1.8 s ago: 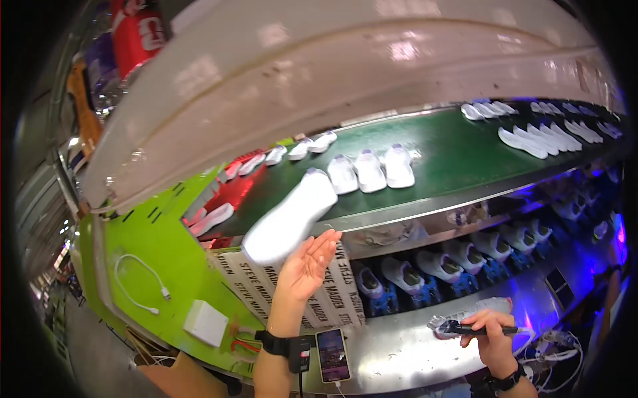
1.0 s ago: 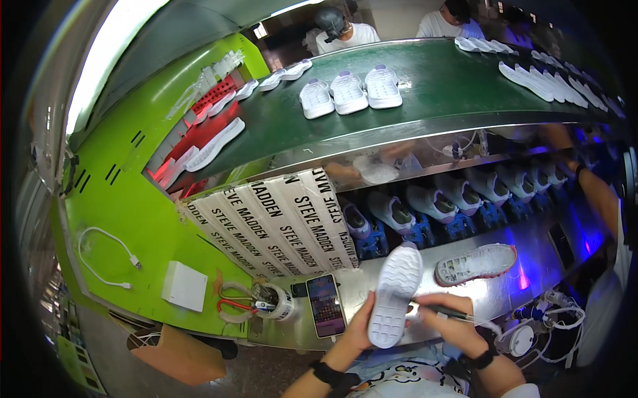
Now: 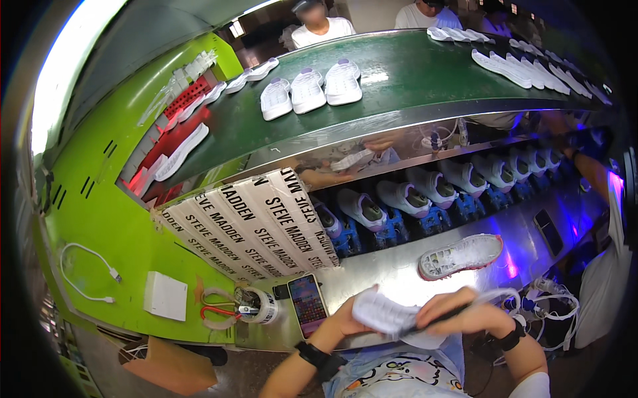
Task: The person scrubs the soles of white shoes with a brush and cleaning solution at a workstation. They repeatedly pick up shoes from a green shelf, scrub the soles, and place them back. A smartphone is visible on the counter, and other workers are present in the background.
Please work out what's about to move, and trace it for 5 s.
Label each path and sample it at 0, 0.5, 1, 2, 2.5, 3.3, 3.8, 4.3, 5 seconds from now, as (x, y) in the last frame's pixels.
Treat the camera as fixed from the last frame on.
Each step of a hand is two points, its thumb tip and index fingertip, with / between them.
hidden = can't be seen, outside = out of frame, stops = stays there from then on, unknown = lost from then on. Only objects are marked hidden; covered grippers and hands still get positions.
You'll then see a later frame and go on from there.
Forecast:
black brush with tube: (441, 318) (406, 302) (409, 334) (490, 270) (513, 278) (442, 289) (423, 306) (421, 338) (446, 292)
white shoe sole: (387, 314) (378, 295) (391, 287) (245, 149) (189, 138) stops
white shoe sole: (276, 99) (276, 99) (276, 99) (276, 99) (304, 137) (419, 304) (400, 294) (405, 294) (406, 298)
left hand: (382, 294)/(401, 301) (362, 290)/(391, 276) (375, 277)/(405, 275) (269, 171)/(293, 158) (292, 183)/(281, 187) (322, 319)/(321, 310) (365, 296)/(398, 286) (378, 280)/(408, 283) (385, 295)/(410, 281)
right hand: (430, 334)/(420, 330) (393, 326)/(388, 317) (401, 338)/(392, 336) (495, 274)/(486, 272) (515, 294)/(514, 263) (446, 293)/(437, 281) (417, 316)/(412, 302) (422, 347)/(406, 339) (436, 300)/(434, 283)

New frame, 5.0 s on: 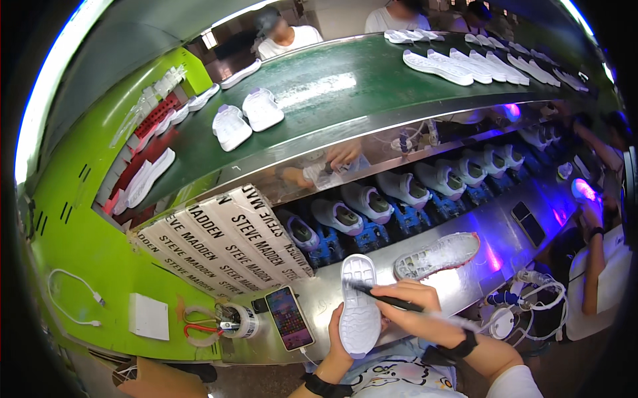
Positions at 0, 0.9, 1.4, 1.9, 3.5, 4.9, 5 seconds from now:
black brush with tube: (391, 299) (406, 337) (447, 295) (465, 265) (417, 346) (451, 314) (473, 304)
white shoe sole: (359, 305) (388, 306) (380, 306) (155, 156) stops
white shoe sole: (231, 127) (231, 127) (231, 127) (224, 124) (385, 335) (423, 295) (417, 298)
left hand: (340, 304)/(364, 288) (377, 305)/(390, 294) (380, 290)/(390, 291) (221, 118)/(203, 129) (402, 310)/(409, 319) (424, 281)/(435, 290) (421, 282)/(426, 287)
right hand: (382, 307)/(377, 292) (393, 347)/(387, 346) (444, 293)/(436, 298) (462, 279)/(464, 258) (419, 352)/(405, 352) (448, 324)/(438, 328) (465, 306)/(456, 309)

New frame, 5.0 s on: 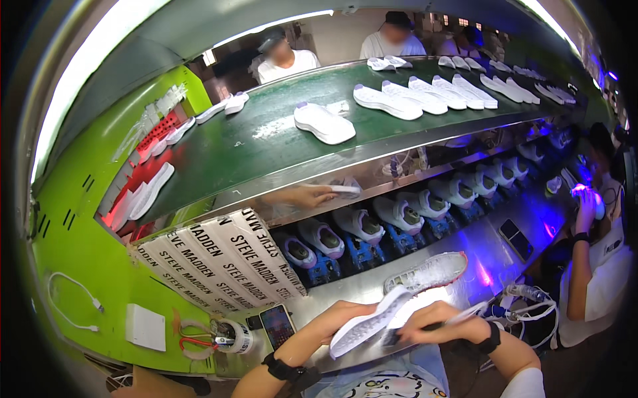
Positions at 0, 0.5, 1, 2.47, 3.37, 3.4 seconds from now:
black brush with tube: (421, 328) (438, 286) (404, 299) (391, 347) (415, 304) (416, 315)
white shoe sole: (370, 320) (167, 183) stops
white shoe sole: (324, 123) (324, 123) (365, 300) (361, 298) (373, 316) (373, 315)
left hand: (373, 306)/(382, 311) (304, 127)/(299, 143) (353, 317)/(346, 326) (337, 310)/(364, 299) (356, 313)/(378, 298) (356, 314)/(378, 299)
right hand: (412, 330)/(404, 332) (429, 297)/(430, 280) (412, 309)/(401, 292) (386, 344)/(377, 333) (402, 328)/(397, 315) (401, 320)/(398, 306)

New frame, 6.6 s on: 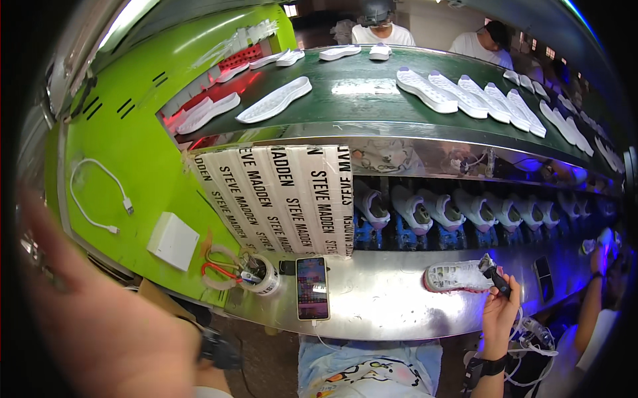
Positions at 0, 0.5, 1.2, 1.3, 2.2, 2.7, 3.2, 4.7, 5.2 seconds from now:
black brush with tube: (497, 279) (499, 290) (491, 269) (496, 269) (421, 329) (429, 339) (448, 311) (459, 331) (522, 295)
white shoe sole: (427, 91) (427, 91) (427, 91) (429, 85) (400, 282) (424, 319) (408, 300) (435, 315) (330, 82)
right hand: (517, 278)/(508, 277) (515, 290)/(506, 287) (494, 276)/(491, 267) (500, 274)/(498, 264) (415, 324)/(412, 311) (424, 351)/(412, 343) (435, 315)/(432, 301) (449, 340)/(442, 341) (529, 300)/(522, 291)

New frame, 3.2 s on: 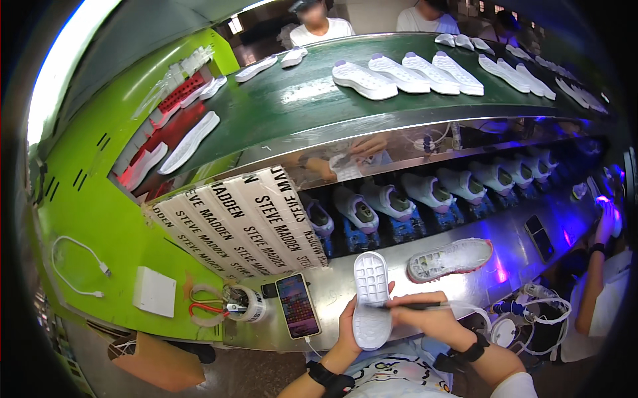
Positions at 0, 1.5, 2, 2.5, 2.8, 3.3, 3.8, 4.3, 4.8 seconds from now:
black brush with tube: (411, 305) (428, 323) (481, 281) (502, 276) (480, 306) (398, 345) (416, 345) (418, 319) (427, 327)
white shoe sole: (371, 300) (394, 313) (213, 128) (193, 134) stops
white shoe sole: (364, 81) (364, 81) (364, 81) (336, 81) (358, 240) (380, 292) (405, 324) (394, 300) (389, 284)
left hand: (357, 295)/(382, 281) (403, 299)/(408, 306) (298, 149)/(332, 140) (328, 74)/(319, 76) (333, 240)/(355, 235) (356, 292)/(385, 285) (405, 312)/(414, 322) (371, 298)/(402, 287) (367, 277)/(403, 271)
right hand: (397, 312)/(392, 299) (419, 334)/(413, 336) (491, 286)/(482, 276) (504, 287)/(505, 269) (461, 322)/(459, 309) (395, 342)/(387, 330) (412, 357)/(400, 354) (404, 325)/(401, 313) (414, 321)/(404, 330)

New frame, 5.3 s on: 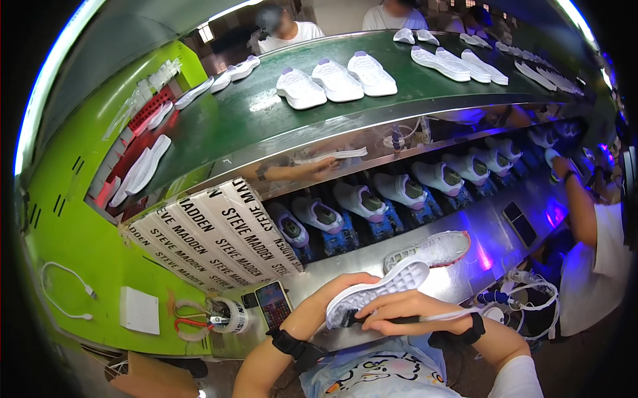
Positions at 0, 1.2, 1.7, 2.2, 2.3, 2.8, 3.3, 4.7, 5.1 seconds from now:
black brush with tube: (387, 319) (468, 266) (409, 304) (398, 337) (402, 334) (402, 300) (406, 322) (463, 279) (462, 274)
white shoe sole: (377, 293) (167, 144) stops
white shoe sole: (300, 89) (277, 146) (366, 301) (386, 302) (390, 317) (371, 296) (362, 281) (184, 135) (184, 135)
left hand: (363, 282)/(374, 287) (267, 168)/(264, 151) (344, 299)/(372, 294) (370, 290)/(388, 293) (380, 301)/(395, 308) (349, 297)/(379, 281) (343, 280)/(380, 268) (265, 324)/(275, 314) (288, 343)/(288, 337)
right hand: (381, 333)/(374, 332) (467, 280)/(464, 264) (386, 320)/(381, 311) (397, 348)/(382, 344) (400, 347)/(386, 346) (388, 317)/(384, 305) (396, 325)/(385, 329) (490, 252)/(472, 273) (487, 254)/(469, 265)

